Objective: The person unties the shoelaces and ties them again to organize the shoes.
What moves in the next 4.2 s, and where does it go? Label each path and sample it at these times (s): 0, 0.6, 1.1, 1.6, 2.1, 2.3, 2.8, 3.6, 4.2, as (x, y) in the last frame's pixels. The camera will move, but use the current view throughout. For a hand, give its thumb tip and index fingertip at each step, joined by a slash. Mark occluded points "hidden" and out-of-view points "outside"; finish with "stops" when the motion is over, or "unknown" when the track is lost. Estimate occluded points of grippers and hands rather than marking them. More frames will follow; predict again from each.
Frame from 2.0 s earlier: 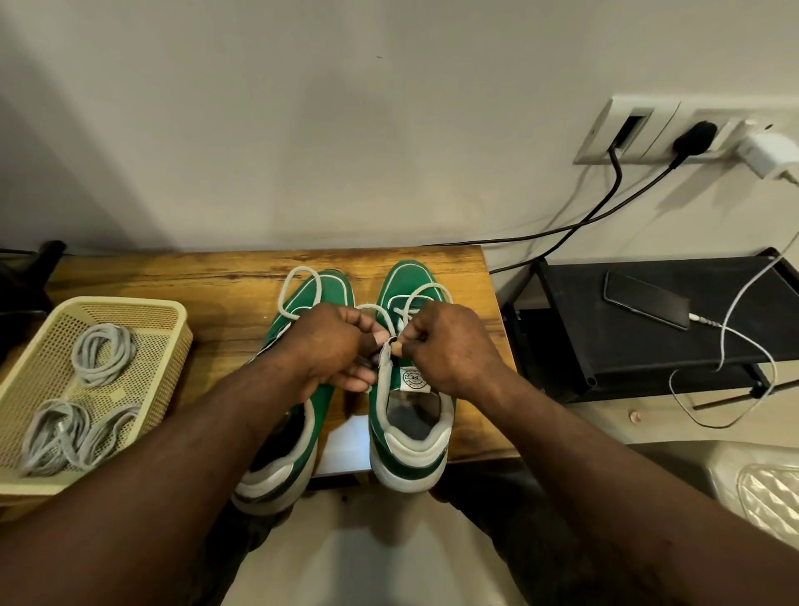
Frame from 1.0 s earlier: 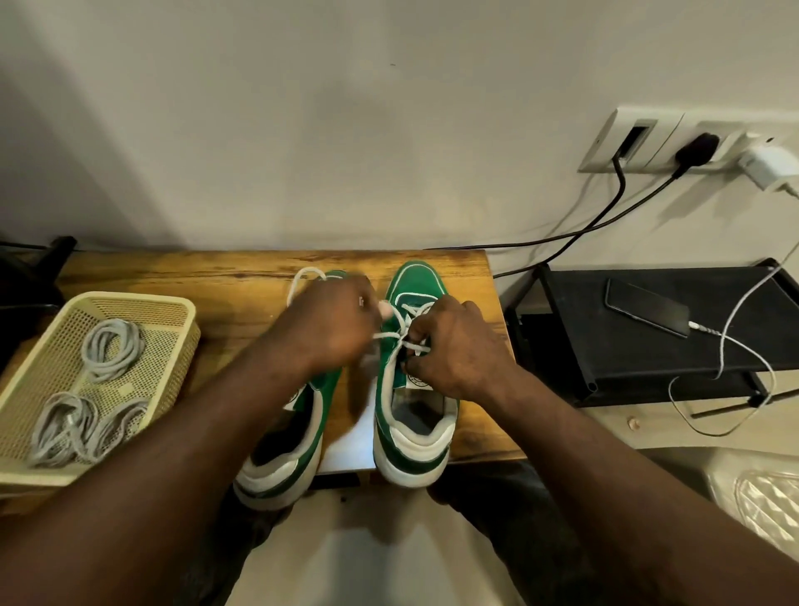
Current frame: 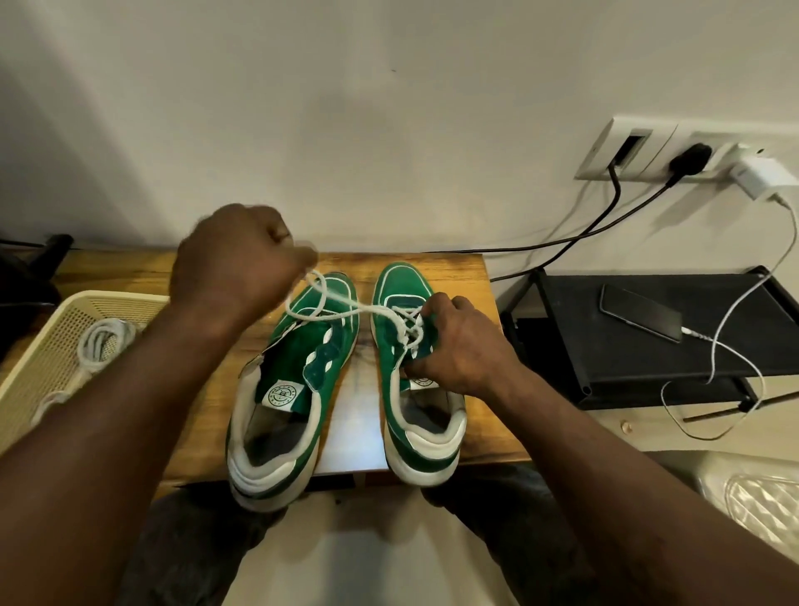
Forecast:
white shoelace: (387, 314) (406, 320) (404, 317) (406, 328) (402, 321) (402, 318) (405, 320) (411, 329) (415, 315)
left hand: (307, 250)/(292, 252) (379, 317)/(377, 327) (387, 307)/(371, 337) (439, 286)/(440, 299) (383, 217)/(389, 249) (354, 286)/(354, 282) (396, 293)/(398, 289) (418, 303)/(410, 310) (426, 340)/(424, 340)
right hand: (397, 371)/(424, 311) (426, 342)/(442, 316) (429, 340)/(443, 318) (413, 327)/(432, 301) (442, 255)/(439, 277) (456, 255)/(453, 290) (443, 285)/(440, 295) (424, 369)/(426, 336) (458, 357)/(439, 334)

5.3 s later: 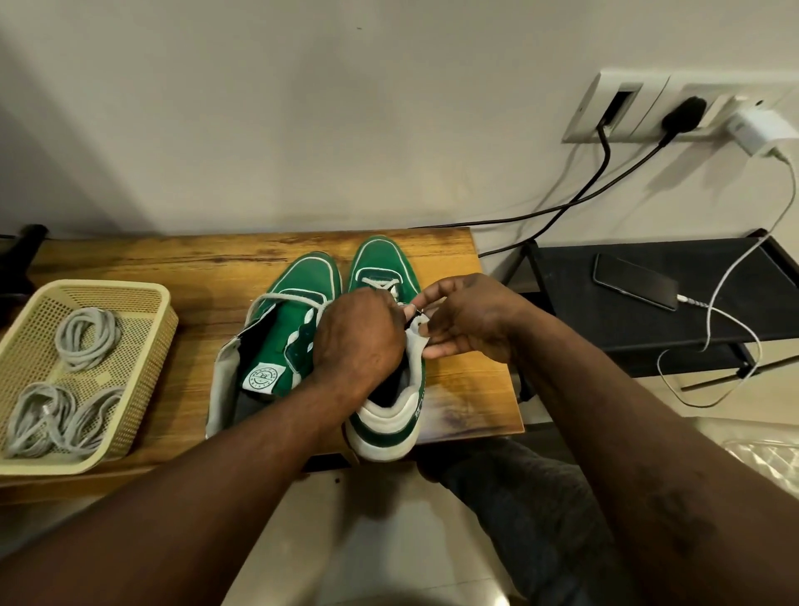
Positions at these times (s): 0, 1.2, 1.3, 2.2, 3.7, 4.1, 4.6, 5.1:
white shoelace: (390, 290) (400, 291) (400, 290) (395, 293) (406, 303) (395, 304) (398, 298) (396, 294)
left hand: (399, 298)/(396, 316) (413, 311)/(413, 325) (413, 312)/(411, 325) (418, 320)/(400, 322) (411, 331)/(391, 301) (375, 307)/(371, 319) (360, 311)/(360, 314) (373, 211)/(397, 211)
right hand: (427, 332)/(411, 319) (434, 286)/(430, 286) (417, 293)/(417, 296) (401, 298)/(410, 291) (443, 286)/(455, 286) (405, 305)/(423, 321) (415, 301)/(432, 319) (436, 247)/(430, 256)

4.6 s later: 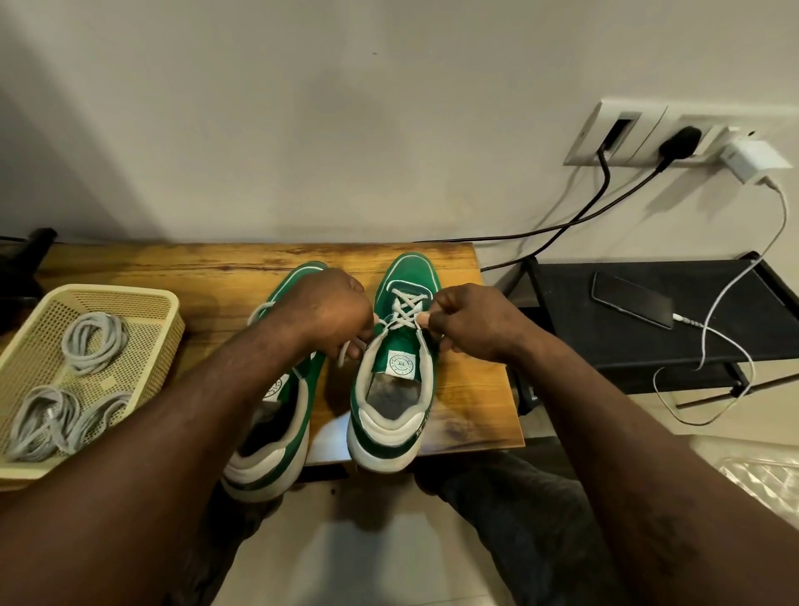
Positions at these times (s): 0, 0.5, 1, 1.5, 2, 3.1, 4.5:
white shoelace: (403, 311) (403, 308) (406, 301) (403, 303) (415, 309) (402, 318) (373, 326)
left hand: (366, 323)/(365, 326) (384, 227)/(408, 228) (376, 190)/(414, 177) (379, 199)/(408, 183) (419, 301)/(428, 282) (407, 267)/(395, 292) (353, 344)/(358, 339)
right hand: (420, 315)/(436, 332) (442, 263)/(436, 271) (482, 188)/(454, 180) (445, 196)/(442, 195) (435, 245)/(434, 215) (401, 292)/(393, 282) (389, 331)/(389, 332)

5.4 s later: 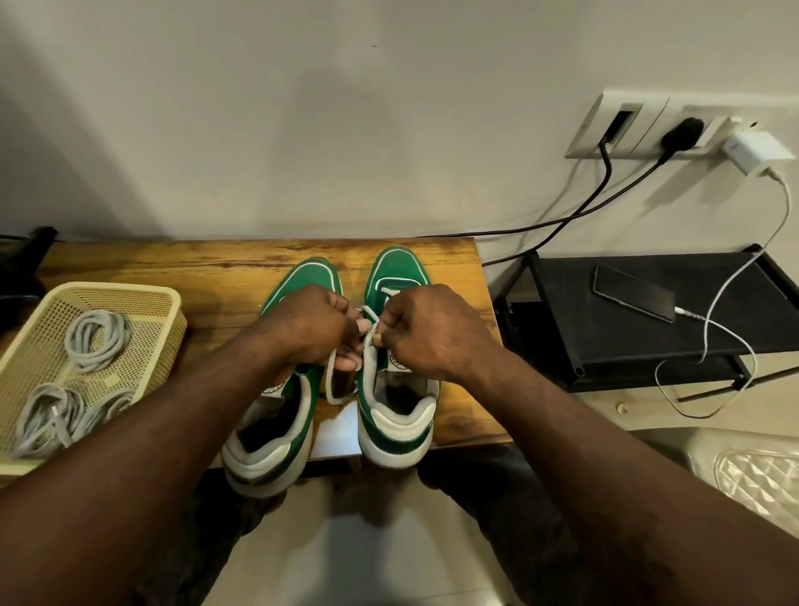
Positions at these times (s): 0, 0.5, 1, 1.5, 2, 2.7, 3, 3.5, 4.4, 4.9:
green and white sneaker: (397, 360) (389, 356) (385, 357) (385, 354) (388, 353) (394, 342) stops
white shoelace: (371, 322) (379, 311) (391, 322) (370, 307) (382, 311) (380, 293) (384, 298) (376, 282) (382, 296) (377, 293)
left hand: (362, 332)/(363, 333) (321, 280)/(317, 270) (382, 330)/(381, 326) (344, 293)/(345, 303) (354, 307)/(366, 289) (304, 254)/(318, 260) (351, 306)/(357, 285) (342, 226)/(341, 261) (406, 238)/(407, 262) (333, 286)/(337, 276)
right hand: (378, 331)/(380, 334) (385, 351)/(389, 328) (382, 350)/(391, 330) (385, 357)/(381, 312) (392, 346)/(388, 310) (393, 341)/(432, 283) (388, 340)/(428, 284) (392, 334)/(431, 288) (400, 279)/(394, 231) (430, 256)/(419, 277)

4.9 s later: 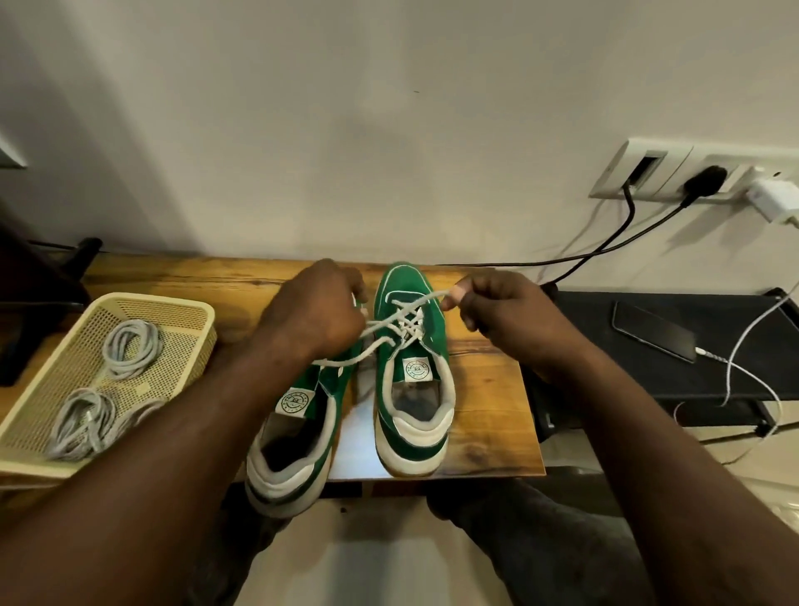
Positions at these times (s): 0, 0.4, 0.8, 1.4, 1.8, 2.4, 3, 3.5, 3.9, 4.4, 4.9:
white shoelace: (404, 320) (407, 322) (420, 324) (424, 332) (419, 313) (414, 310) (407, 308) (414, 316) (421, 313) (432, 315) (405, 313)
left hand: (362, 310)/(366, 301) (395, 305)/(399, 301) (419, 318)/(420, 321) (433, 349)/(428, 334) (421, 340)/(424, 338) (426, 338)/(416, 342) (418, 328)/(420, 338) (418, 339)/(410, 319) (419, 336)/(420, 322) (423, 349)/(425, 323) (405, 336)/(374, 332)
right hand: (459, 287)/(446, 306) (453, 295)/(444, 308) (429, 322)/(443, 319) (456, 355)/(448, 350) (449, 352)/(442, 348) (449, 353)/(444, 346) (442, 348)/(438, 340) (435, 330)/(432, 329) (435, 325)/(431, 325) (528, 286)/(518, 283) (431, 321)/(437, 327)

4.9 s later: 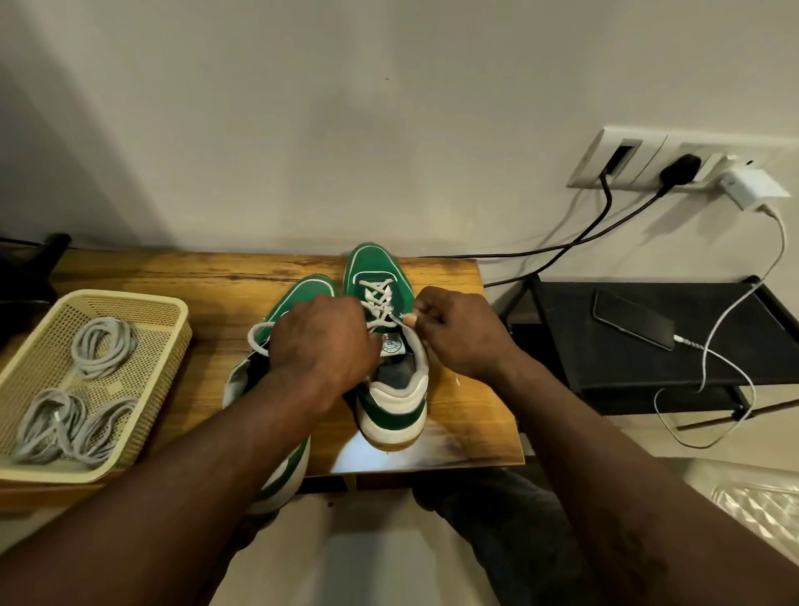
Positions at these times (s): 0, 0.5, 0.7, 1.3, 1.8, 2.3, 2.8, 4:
green and white sneaker: (388, 347) (395, 355) (396, 355) (402, 352) (403, 361) stops
white shoelace: (382, 306) (405, 310) (400, 312) (407, 312) (407, 315) (404, 304) (411, 289) (406, 253)
left hand: (381, 329)/(350, 325) (383, 332)/(357, 332) (391, 331)/(364, 321) (395, 325)/(374, 319) (398, 304)/(389, 329) (402, 200)/(424, 210) (387, 112)/(439, 82) outside
right hand: (408, 313)/(415, 319) (478, 312)/(475, 315) (423, 323)/(424, 288) (440, 305)/(448, 333) (430, 313)/(437, 336) (453, 216)/(430, 212) (532, 104)/(471, 100) outside

